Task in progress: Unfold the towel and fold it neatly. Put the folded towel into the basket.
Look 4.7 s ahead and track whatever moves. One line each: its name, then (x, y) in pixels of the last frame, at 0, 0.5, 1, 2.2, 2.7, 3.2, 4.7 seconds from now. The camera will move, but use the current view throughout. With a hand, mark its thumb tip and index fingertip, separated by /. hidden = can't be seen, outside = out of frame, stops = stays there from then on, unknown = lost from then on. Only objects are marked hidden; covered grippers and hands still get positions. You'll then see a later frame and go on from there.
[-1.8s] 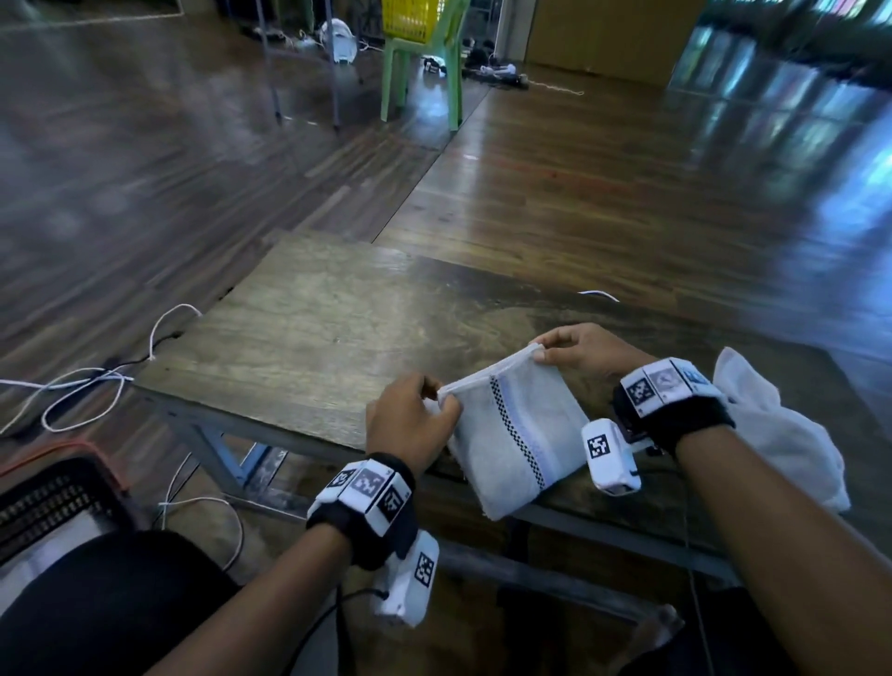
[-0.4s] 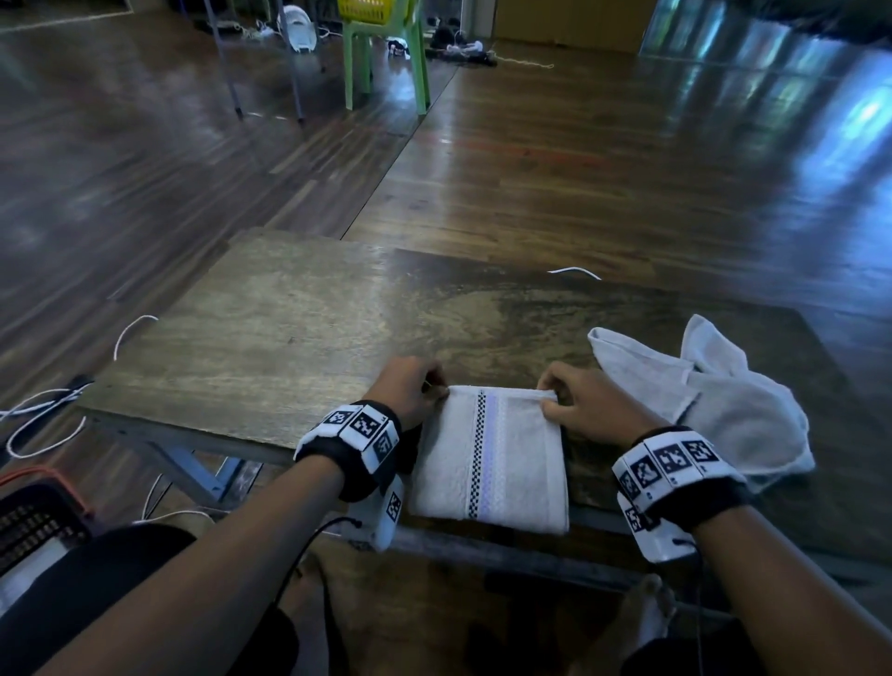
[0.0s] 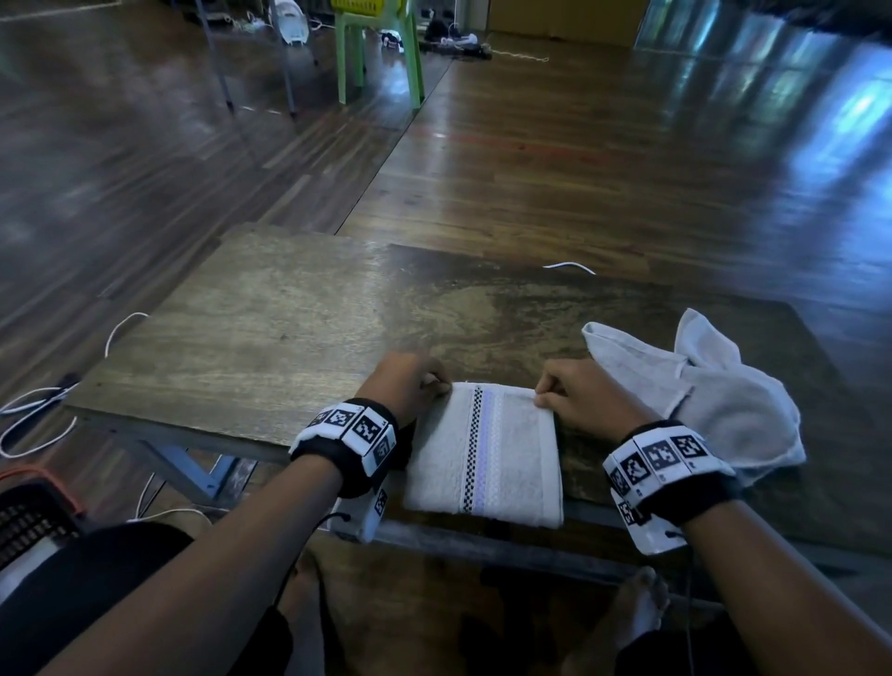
white towel with checkered stripe: (486, 452) (488, 447) (503, 449) (493, 453) (499, 495) (481, 538) outside
left hand: (441, 383)/(447, 384) (445, 370)/(442, 373) (485, 411)/(490, 389) (437, 426)/(413, 446) (445, 467)/(439, 467) (377, 474)/(378, 462) outside
right hand: (535, 399)/(540, 399) (541, 387)/(544, 386) (522, 417)/(527, 397) (533, 432)/(551, 471) (559, 474)/(550, 472) (592, 466)/(578, 444) outside

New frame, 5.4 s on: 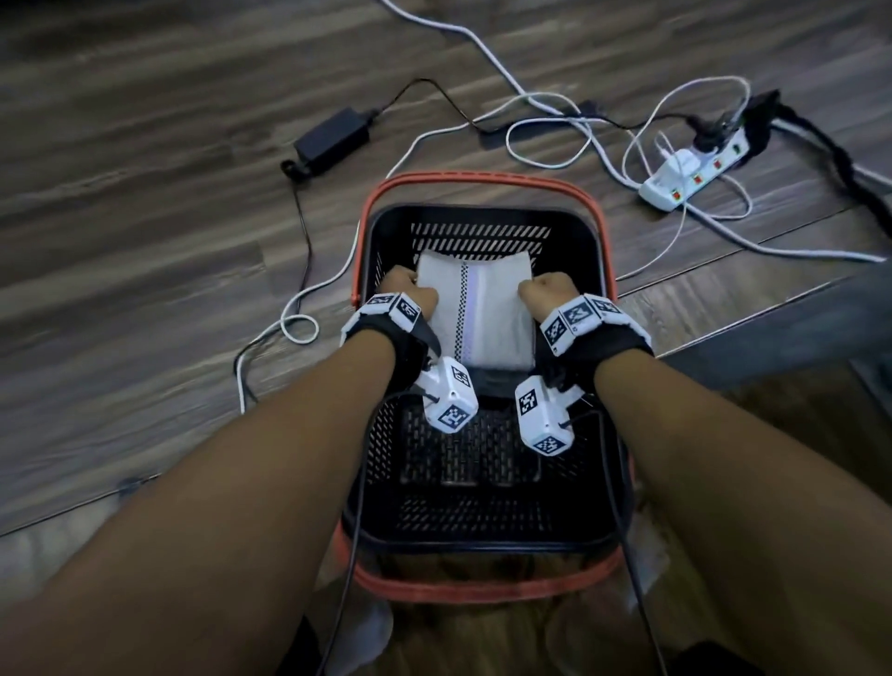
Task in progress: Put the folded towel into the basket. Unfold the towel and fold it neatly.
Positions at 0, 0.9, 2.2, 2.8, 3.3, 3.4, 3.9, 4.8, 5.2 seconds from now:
white towel with checkered stripe: (475, 308) (474, 315) (591, 602) (591, 602) hidden hidden hidden hidden hidden
left hand: (423, 294)/(420, 284) (455, 309)/(434, 273) unknown
right hand: (523, 288)/(531, 301) (494, 310)/(512, 276) unknown

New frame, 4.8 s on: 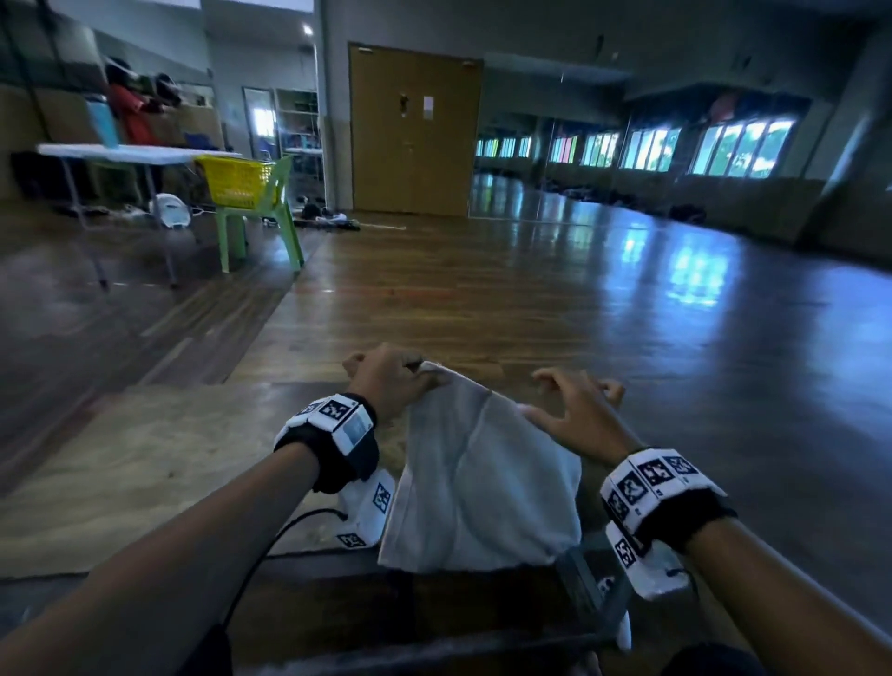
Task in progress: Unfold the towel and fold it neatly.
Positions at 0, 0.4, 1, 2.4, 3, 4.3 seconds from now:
white towel with checkered stripe: (481, 477) (430, 472) (440, 473) (386, 257) (369, 385) (379, 476)
left hand: (442, 370)/(419, 383) (417, 365)/(408, 368) (428, 389)/(417, 386) outside (216, 198)/(225, 196) (285, 471)/(288, 476)
right hand: (526, 405)/(536, 378) (425, 377)/(440, 384) (432, 342)/(435, 346) outside (475, 208)/(479, 209) (462, 455)/(457, 456)

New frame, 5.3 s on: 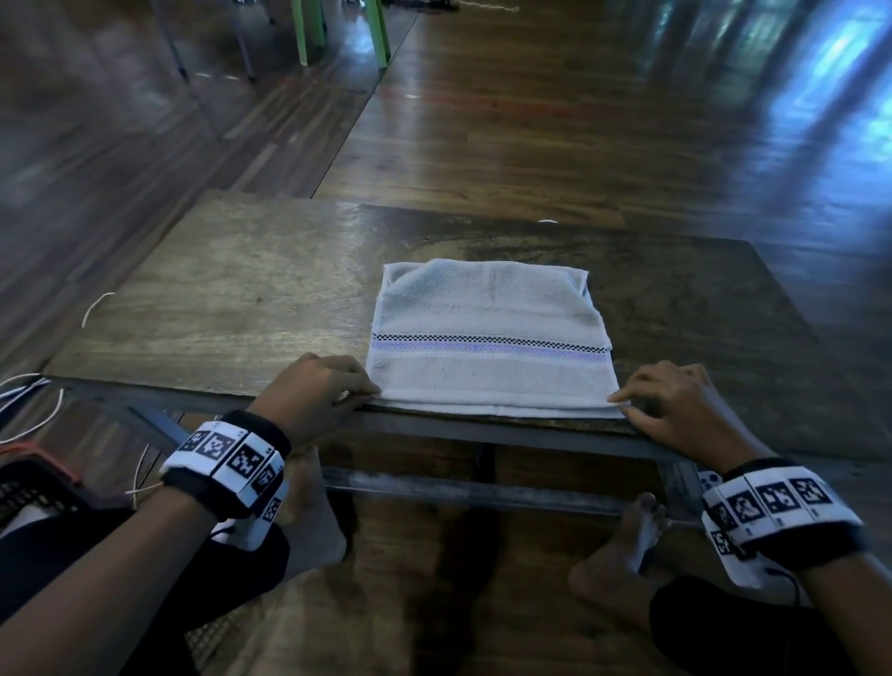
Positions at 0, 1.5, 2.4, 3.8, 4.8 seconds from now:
white towel with checkered stripe: (489, 339) (536, 386) (490, 337) (490, 348) (498, 388)
left hand: (368, 400)/(375, 397) (278, 189)/(284, 172) (368, 367)/(378, 362) (370, 395)/(374, 377) (336, 327)/(339, 330)
right hand: (627, 414)/(615, 402) (852, 238)/(891, 219) (620, 400)/(609, 385) (612, 416)/(607, 383) (659, 351)/(651, 362)

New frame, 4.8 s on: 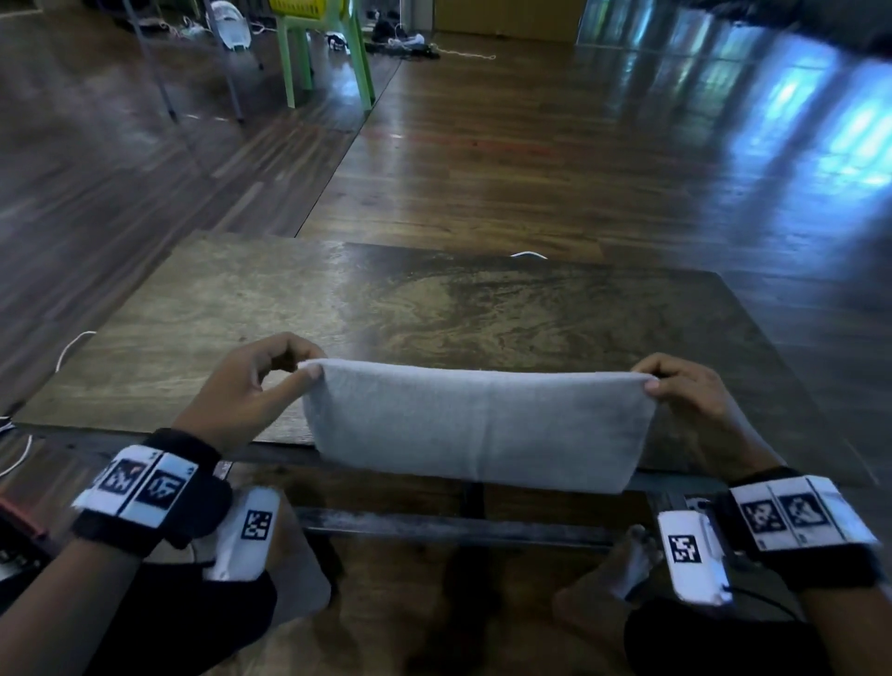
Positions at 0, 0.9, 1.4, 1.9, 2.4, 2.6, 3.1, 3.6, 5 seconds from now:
white towel with checkered stripe: (481, 425) (469, 406) (429, 388) (431, 391) (473, 390) (465, 394) (434, 392) (417, 396) (477, 430)
left hand: (319, 369)/(321, 371) (439, 421)/(429, 374) (467, 417)/(468, 389) (513, 509)/(522, 456) (541, 442)/(530, 427) (491, 411)/(475, 409) (369, 370)/(358, 382) (343, 380)/(333, 397) (416, 368)/(415, 372)
right hand: (635, 385)/(627, 396) (500, 420)/(506, 379) (555, 365)/(551, 361) (550, 382)/(552, 381) (598, 373)/(590, 360) (586, 381)/(570, 353) (447, 313)/(445, 314) (410, 327)/(414, 325) (512, 374)/(513, 369)

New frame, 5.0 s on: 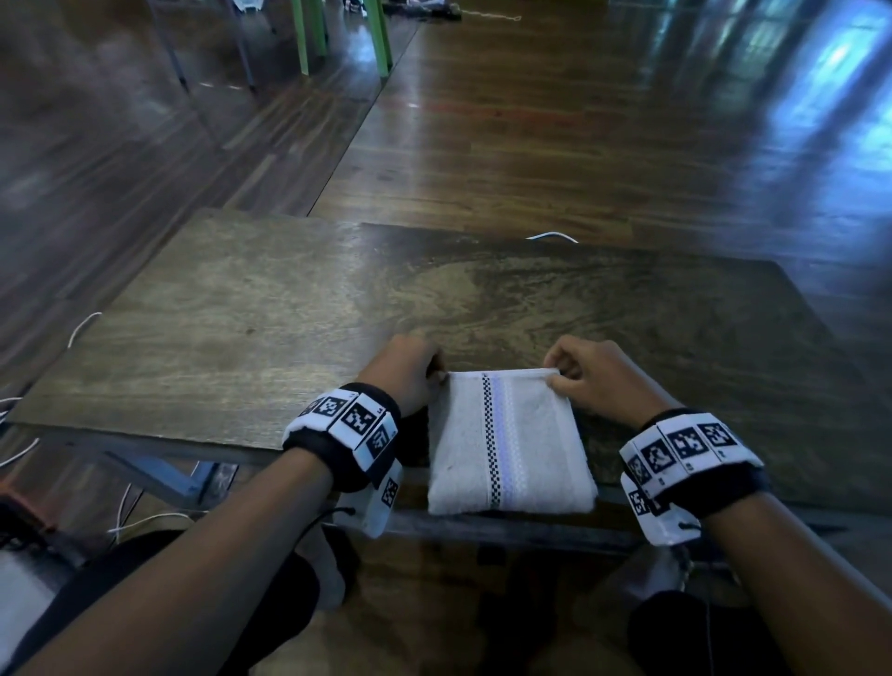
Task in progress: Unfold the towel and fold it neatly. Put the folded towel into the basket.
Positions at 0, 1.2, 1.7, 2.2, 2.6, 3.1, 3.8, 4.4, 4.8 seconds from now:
white towel with checkered stripe: (507, 440) (510, 435) (508, 435) (505, 439) (509, 448) (520, 541) (203, 590) hidden outside
left hand: (440, 369)/(439, 372) (514, 439)/(486, 383) (470, 407)/(453, 364) (442, 416)/(432, 436) (449, 424)/(437, 451) (442, 513)/(449, 493) outside unknown
right hand: (548, 378)/(548, 372) (527, 411)/(537, 374) (555, 400)/(564, 368) (551, 409)/(567, 443) (561, 423)/(565, 443) (616, 525)/(588, 530) (458, 458)/(380, 465) outside outside

